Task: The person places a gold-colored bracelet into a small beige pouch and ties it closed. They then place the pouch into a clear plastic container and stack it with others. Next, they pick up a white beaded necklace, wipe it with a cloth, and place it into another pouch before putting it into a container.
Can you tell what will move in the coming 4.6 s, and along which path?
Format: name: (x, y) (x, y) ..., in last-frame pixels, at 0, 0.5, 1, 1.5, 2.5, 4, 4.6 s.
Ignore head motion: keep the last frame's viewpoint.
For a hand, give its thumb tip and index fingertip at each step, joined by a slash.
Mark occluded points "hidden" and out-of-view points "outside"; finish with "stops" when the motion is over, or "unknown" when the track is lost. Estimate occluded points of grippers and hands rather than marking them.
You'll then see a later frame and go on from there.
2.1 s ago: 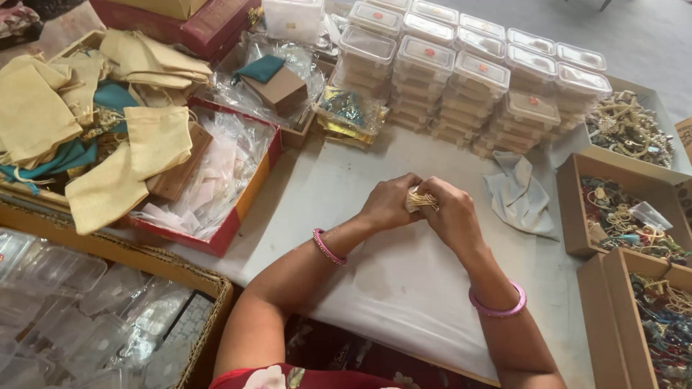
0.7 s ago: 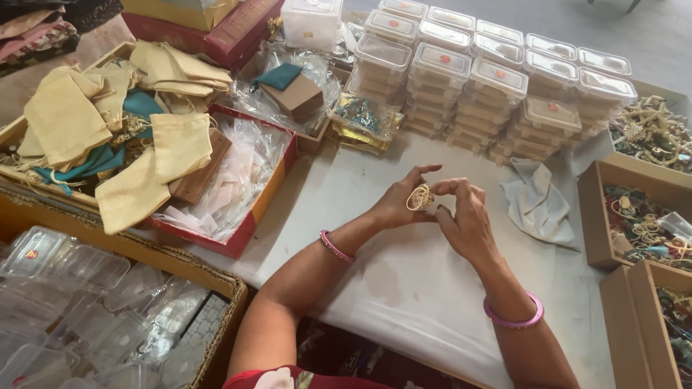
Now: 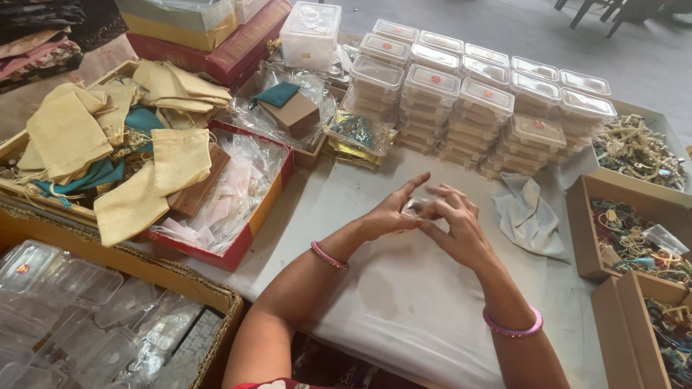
gold bracelet in a small clear sleeve: (417, 209) (415, 210) (412, 215) (429, 218) (442, 200) (412, 210) hidden
left hand: (418, 223)/(427, 175) (411, 205)/(405, 171) (346, 125)/(339, 114) (94, 168)/(83, 157) (415, 213)/(407, 212) (408, 218)/(415, 203) (408, 226)/(424, 206)
right hand: (421, 225)/(425, 213) (428, 204)/(428, 196) (422, 223)/(422, 215) (439, 220)/(438, 212) (459, 208)/(468, 186) (416, 225)/(413, 214) (411, 235)/(412, 218)

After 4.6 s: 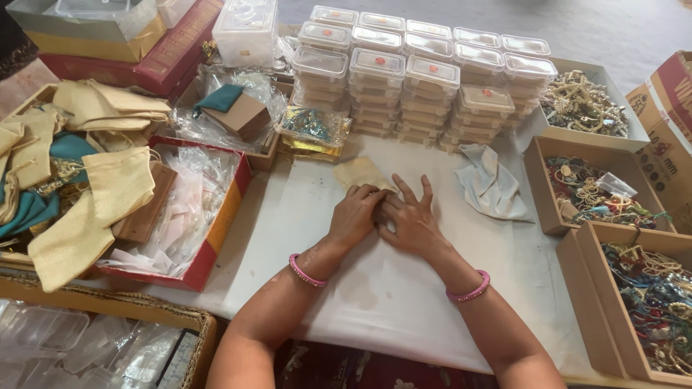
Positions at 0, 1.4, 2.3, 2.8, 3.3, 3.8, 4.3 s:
small beige drawstring pouch: (361, 176) (363, 174) (378, 184) stops
left hand: (376, 215)/(389, 192) (371, 207)/(371, 193) (353, 205)/(355, 198) (362, 211)/(358, 198) (364, 201)/(365, 195) (371, 208)/(372, 188) (373, 211)/(372, 207)
right hand: (381, 223)/(379, 206) (378, 200)/(381, 182) (414, 199)/(407, 193) (395, 205)/(396, 193) (406, 200)/(400, 195) (395, 219)/(384, 189) (396, 205)/(393, 196)

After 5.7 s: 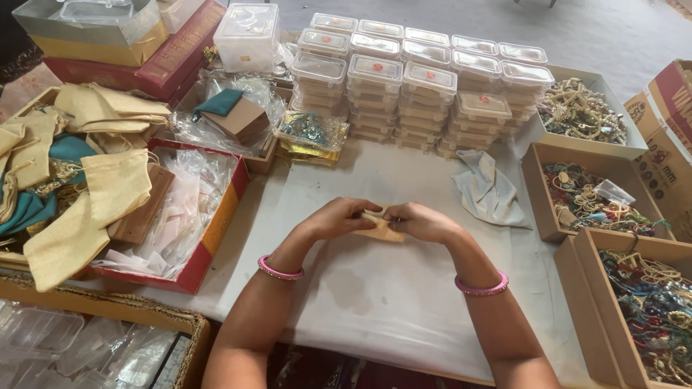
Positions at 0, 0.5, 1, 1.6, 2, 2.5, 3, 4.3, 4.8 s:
small beige drawstring pouch: (379, 228) (378, 219) (382, 220) (379, 217) (381, 213) (374, 205) (376, 220) (377, 205) (376, 206)
left hand: (372, 226)/(378, 211) (371, 210)/(367, 203) (379, 213)/(379, 211) (373, 211)/(375, 186) (366, 212)/(365, 199) (368, 200)/(367, 194) (377, 216)/(369, 207) (373, 205)/(382, 188) (372, 202)/(366, 195)
right hand: (391, 226)/(386, 222) (388, 210)/(383, 206) (387, 210)/(387, 206) (383, 207)/(381, 195) (385, 213)/(381, 192) (384, 207)/(384, 197) (383, 203)/(387, 203) (381, 208)/(394, 189) (382, 204)/(384, 195)

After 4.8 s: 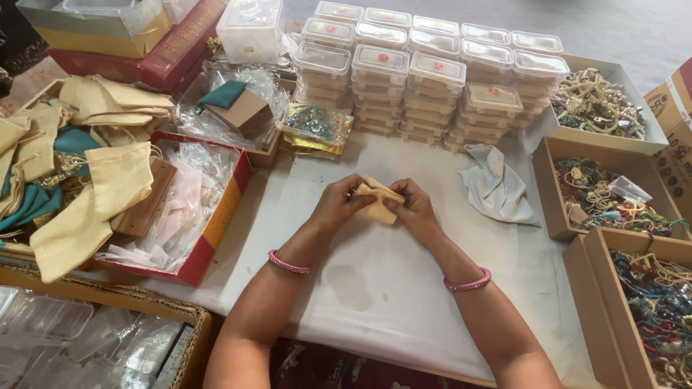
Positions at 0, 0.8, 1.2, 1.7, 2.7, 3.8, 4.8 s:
small beige drawstring pouch: (378, 201) (379, 197) (380, 195) (376, 210) (381, 201) (374, 197) (405, 174)
left hand: (375, 197)/(369, 190) (373, 198)/(369, 187) (377, 201)/(374, 190) (372, 194)/(370, 178) (370, 200)/(383, 188) (383, 203)/(375, 180) outside
right hand: (385, 199)/(388, 190) (383, 201)/(389, 194) (385, 203)/(391, 195) (382, 203)/(380, 197) (397, 193)/(392, 176) (378, 206)/(379, 192) (412, 176)/(409, 172)

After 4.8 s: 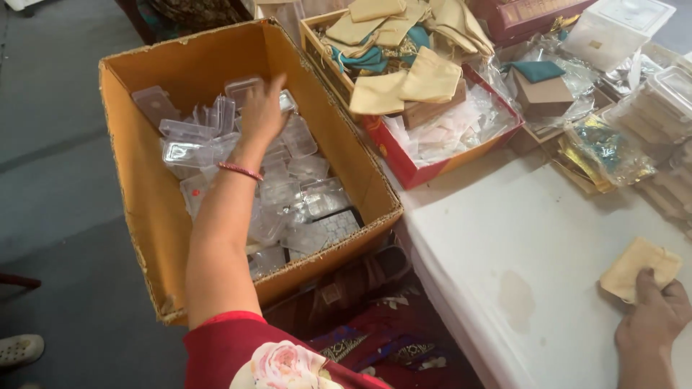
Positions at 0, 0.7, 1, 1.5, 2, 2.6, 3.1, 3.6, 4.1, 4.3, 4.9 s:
small beige drawstring pouch: (639, 270) (632, 281) outside (606, 261) (605, 269) (602, 266) (607, 278) (602, 273) (609, 268) stops
clear plastic container with hinged lid: (248, 95) (349, 62) (576, 231) (608, 257) (616, 262) (613, 260) (606, 277) (605, 272) (609, 268) stops
left hand: (293, 109)/(283, 74) (315, 13)/(326, 1) (584, 180)/(655, 168) (622, 225)/(642, 203) (588, 274)/(587, 268) (619, 257)/(643, 196) (574, 277)/(591, 259) (570, 274)/(599, 260) (588, 265)/(602, 248) (589, 267)/(614, 246) (589, 268)/(622, 248)
right hand: (647, 278)/(645, 273) (642, 281)/(638, 278) (689, 303)/outside (615, 279)/(625, 271) (585, 283)/(605, 280) (580, 282)/(598, 279) (640, 285)/(633, 282) (592, 291)/(645, 269) (611, 288)/(639, 276) (611, 289)/(643, 275) (615, 290)/(655, 274)

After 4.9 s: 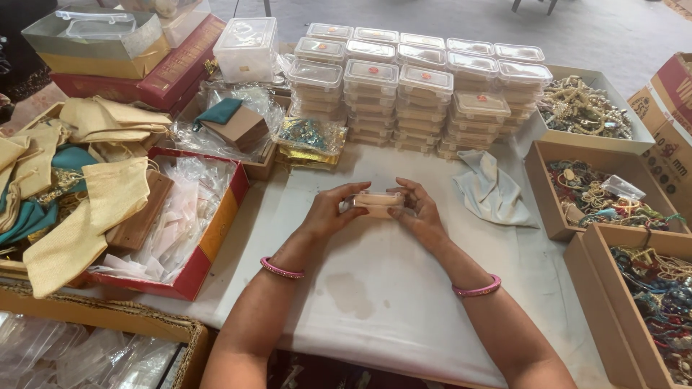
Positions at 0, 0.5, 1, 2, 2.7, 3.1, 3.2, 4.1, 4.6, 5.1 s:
small beige drawstring pouch: (378, 202) (374, 204) (373, 200) (376, 205) (489, 107) (484, 94) stops
clear plastic container with hinged lid: (378, 202) (374, 204) (373, 200) (376, 204) (489, 103) (484, 91) stops
left hand: (366, 212)/(367, 184) (364, 218)/(361, 194) (365, 213)/(361, 193) (366, 205)/(366, 180) (379, 226)/(375, 185) (376, 226)/(374, 199) stops
right hand: (390, 210)/(396, 181) (389, 214)/(389, 193) (390, 212)/(388, 194) (393, 208)/(394, 182) (496, 124)/(513, 107) (502, 106)/(507, 92) (498, 109)/(506, 90) (501, 99)/(520, 87) (471, 122)/(513, 106) (472, 129)/(533, 106)

